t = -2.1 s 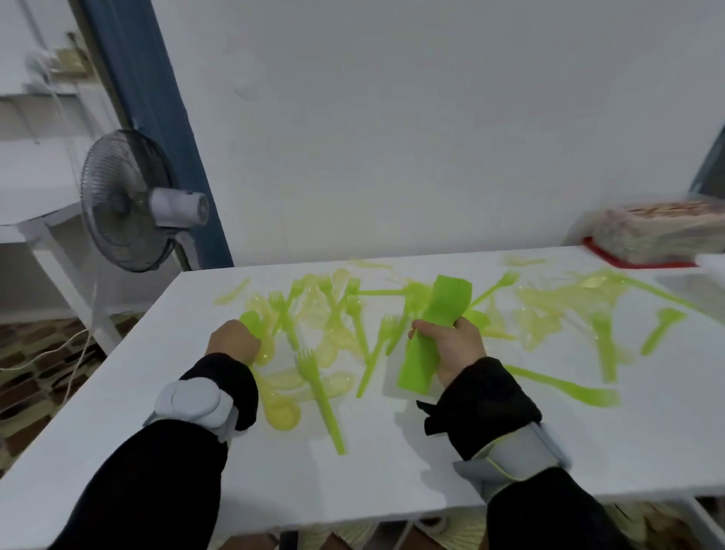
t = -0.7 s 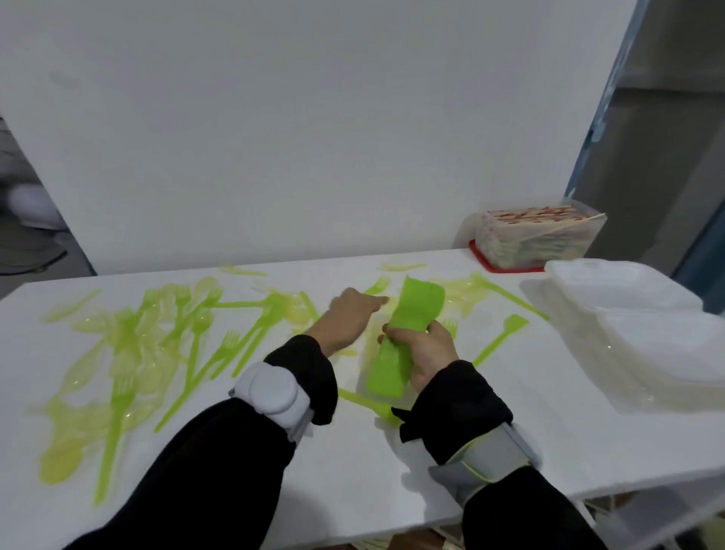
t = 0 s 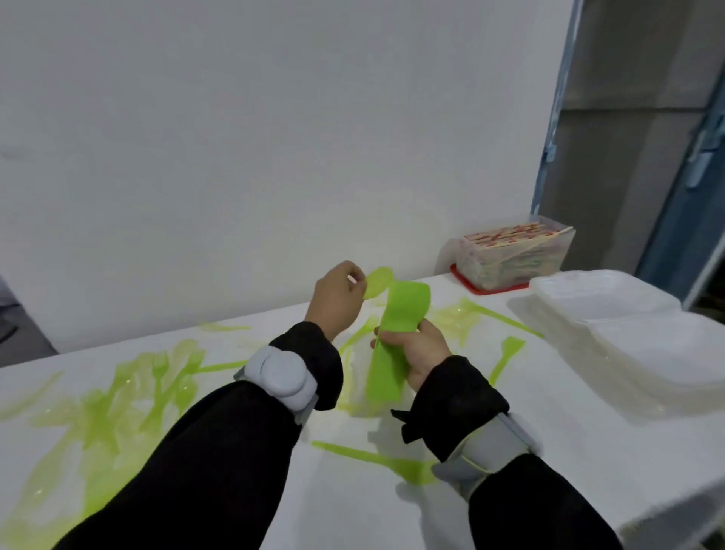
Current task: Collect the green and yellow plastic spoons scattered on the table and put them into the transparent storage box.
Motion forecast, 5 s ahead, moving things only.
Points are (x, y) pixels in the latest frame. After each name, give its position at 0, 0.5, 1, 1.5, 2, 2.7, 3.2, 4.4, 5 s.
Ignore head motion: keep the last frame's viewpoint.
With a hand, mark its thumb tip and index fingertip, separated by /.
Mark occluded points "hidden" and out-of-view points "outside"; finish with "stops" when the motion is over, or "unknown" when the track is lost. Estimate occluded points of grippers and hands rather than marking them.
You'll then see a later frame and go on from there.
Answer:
stack of green spoons: (397, 340) (431, 293) (516, 208) (504, 196) (511, 218) (508, 218) (513, 216) (504, 223) (501, 228)
bunch of green forks: (498, 318) (498, 318) (498, 318) (498, 318) (498, 318) (498, 318) (498, 318) (498, 318) (469, 301)
left hand: (360, 281)/(364, 281) (414, 267)/(429, 262) (514, 192)/(539, 212) (516, 206)/(513, 209) (514, 231)/(518, 232) (509, 225)/(514, 232) (524, 201)/(513, 227) (497, 218)/(491, 208) (512, 358)/(488, 349)
right hand: (377, 339)/(385, 321) (408, 290)/(411, 278) (496, 212)/(498, 197) (544, 229)/(536, 233) (533, 181)/(520, 190) (534, 181)/(520, 190) (524, 204)/(529, 196) (523, 217)/(515, 201) unknown

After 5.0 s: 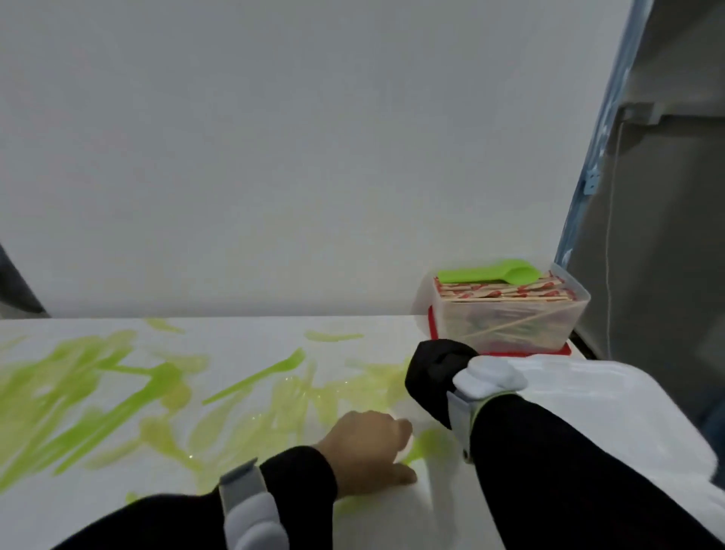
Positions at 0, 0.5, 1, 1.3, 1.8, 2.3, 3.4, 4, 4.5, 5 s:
bunch of green forks: (388, 366) (340, 343) (332, 393) (372, 402) (324, 398) (306, 408) (262, 386) (199, 401) (263, 417) (224, 405)
green plastic fork: (417, 450) (346, 328) (357, 379) hidden hidden hidden hidden hidden hidden hidden
green plastic fork: (317, 459) (317, 459) (317, 459) (325, 448) (307, 420) hidden hidden hidden hidden hidden
green plastic fork: (258, 376) (258, 376) (258, 376) (258, 376) (258, 376) (273, 367) (229, 378) hidden hidden hidden
green plastic fork: hidden hidden outside outside outside outside outside outside outside (171, 401)
left hand: (411, 464)/(392, 439) (301, 345)/(316, 333) (309, 367)/(317, 363) (302, 455)/(305, 440) (304, 371)/(313, 372) (243, 376)/(258, 365) (222, 389)/(221, 342) (177, 395)/(193, 358) outside/(160, 540) (145, 411)/(152, 376)

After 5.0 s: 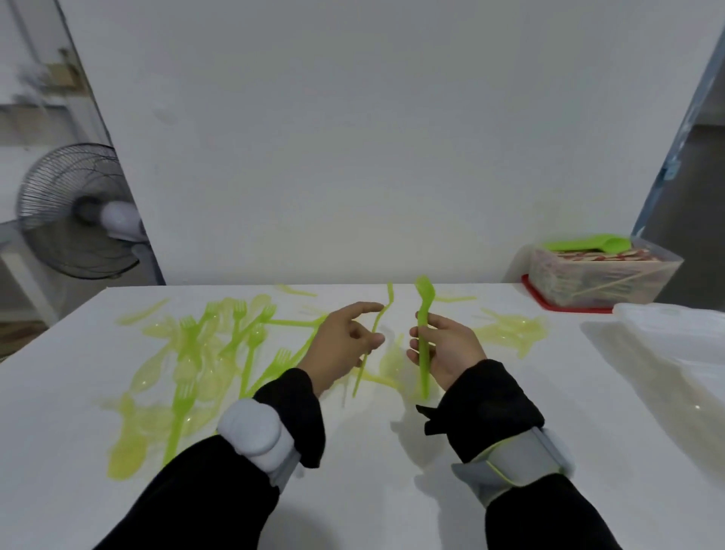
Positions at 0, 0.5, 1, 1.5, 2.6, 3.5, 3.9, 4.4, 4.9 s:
bunch of green forks: (424, 338) (393, 346) (382, 351) (377, 339) (372, 346) (333, 360) (324, 371) (320, 377) (311, 358)
green plastic fork: (314, 350) (320, 343) (327, 335) (369, 348) hidden hidden hidden hidden hidden
green plastic fork: (292, 323) (292, 323) (292, 323) (292, 323) (326, 325) hidden hidden hidden hidden
green plastic fork: (272, 369) (272, 369) (272, 369) (272, 369) hidden (268, 370) (293, 341) hidden hidden
green plastic fork: (250, 357) (250, 357) (250, 357) (250, 357) (250, 357) (250, 357) (250, 357) (272, 345) (296, 332)
green plastic fork: hidden (254, 324) (254, 324) (254, 324) (254, 324) (254, 324) (254, 324) (254, 324) (282, 328)
left hand: (383, 335)/(384, 309) (365, 322)/(365, 311) (311, 345)/(320, 332) (368, 328)/(372, 315) (306, 321)/(309, 319) (258, 377)/(263, 362) (286, 352)/(298, 331) (269, 349)/(266, 344) (289, 343)/(301, 327)
right hand: (416, 333)/(413, 315) (382, 341)/(377, 325) (372, 346)/(373, 334) (369, 333)/(358, 325) (366, 338)/(359, 332) (328, 353)/(324, 344) (321, 359)/(312, 353) (320, 360)/(312, 360) (307, 341)/(298, 345)

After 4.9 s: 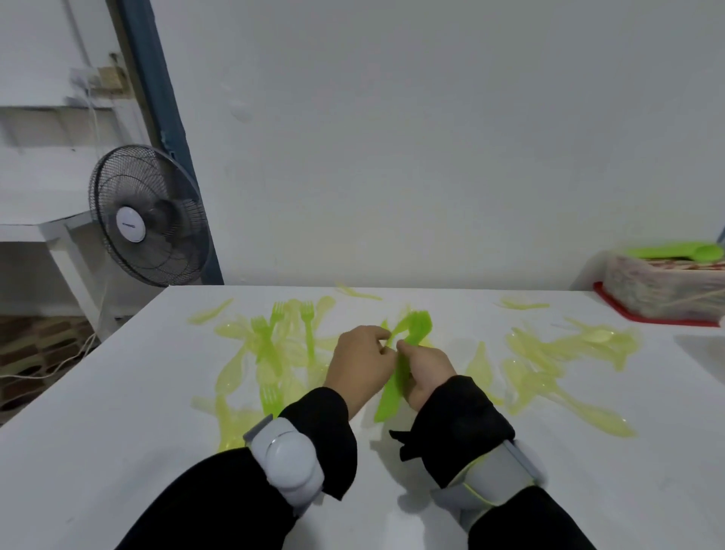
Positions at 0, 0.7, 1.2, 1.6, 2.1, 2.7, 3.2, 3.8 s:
bunch of green forks: (401, 365) (426, 354) (435, 349) (413, 345) (388, 338) (377, 345) (365, 346) (358, 345)
green plastic fork: (391, 337) (423, 347) hidden hidden hidden hidden hidden hidden
green plastic fork: (356, 332) (392, 338) (423, 325) (409, 324) (384, 334) hidden hidden hidden
green plastic fork: (309, 331) (309, 331) (309, 331) (309, 331) (309, 331) (309, 331) (319, 305) hidden
green plastic fork: (273, 324) (273, 324) (273, 324) (273, 324) (273, 324) (273, 324) (273, 324) (276, 310)
left hand: (384, 349)/(390, 332) (398, 339)/(382, 339) (417, 333)/(423, 310) (402, 327)/(408, 313) (380, 325)/(382, 314) (364, 314)/(375, 314) (319, 304)/(317, 307) (267, 329)/(267, 329)
right hand: (395, 347)/(387, 351) (418, 340)/(414, 342) (418, 348)/(416, 336) (408, 328)/(398, 332) (382, 332)/(374, 323) (375, 332)/(364, 334) (361, 333)/(357, 336) (352, 333)/(348, 335)

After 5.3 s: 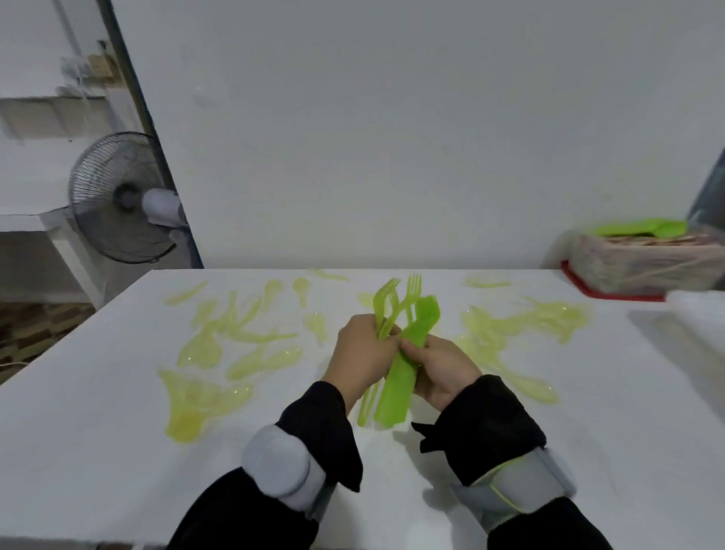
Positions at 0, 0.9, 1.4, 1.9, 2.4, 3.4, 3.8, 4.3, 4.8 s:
bunch of green forks: (406, 362) (494, 359) (536, 349) (568, 357) (573, 334) (611, 283) (703, 208) (697, 222) (687, 225)
green plastic fork: (379, 340) (465, 337) (502, 306) (535, 306) (531, 287) hidden hidden hidden hidden
left hand: (393, 337)/(398, 338) (481, 348)/(486, 350) (507, 322)/(521, 335) (545, 322)/(552, 331) (514, 298)/(510, 265) (606, 268)/(627, 252) (677, 204)/(704, 225) (667, 229)/(638, 227) (664, 235)/(640, 219)
right hand: (395, 344)/(386, 341) (479, 322)/(461, 330) (520, 312)/(508, 320) (528, 330)/(524, 329) (562, 309)/(553, 313) (598, 267)/(585, 254) (674, 200)/(664, 207) (702, 228)/(696, 220) (687, 237)/(674, 244)

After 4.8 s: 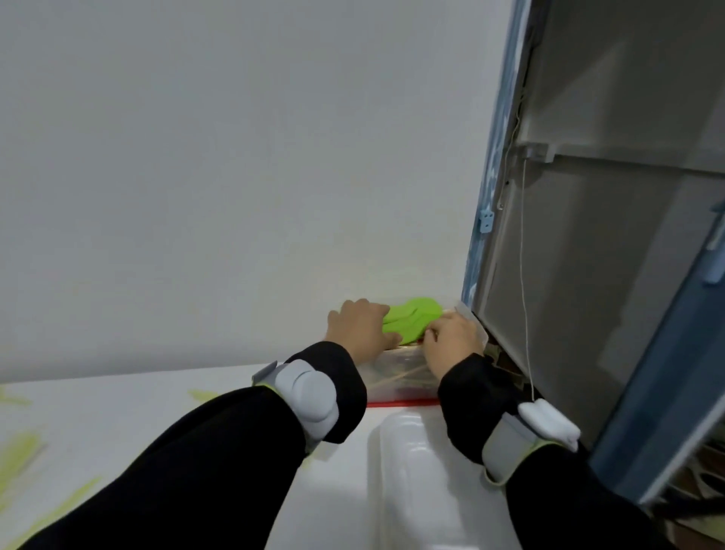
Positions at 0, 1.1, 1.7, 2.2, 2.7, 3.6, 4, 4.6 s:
bunch of green forks: (410, 323) (378, 342) stops
translucent yellow spoon: hidden (92, 477) (125, 494) (122, 473) (147, 494) (158, 493) hidden hidden
bunch of translucent yellow spoons: hidden (240, 462) (162, 501) (172, 482) (152, 500) (163, 501) (173, 501) (264, 461)
left hand: (399, 331)/(386, 307) (77, 488)/(79, 484) (125, 517)/(127, 516) (111, 496)/(128, 483) (141, 516)/(154, 497) (148, 511)/(156, 479) (135, 491)/(171, 456) (233, 424)/(242, 422)
right hand: (430, 329)/(426, 334) (241, 489)/(245, 452) (174, 510)/(174, 490) (214, 498)/(194, 503) (155, 530)/(164, 526) (150, 528)/(182, 466) (158, 517)/(173, 479) (254, 460)/(267, 417)

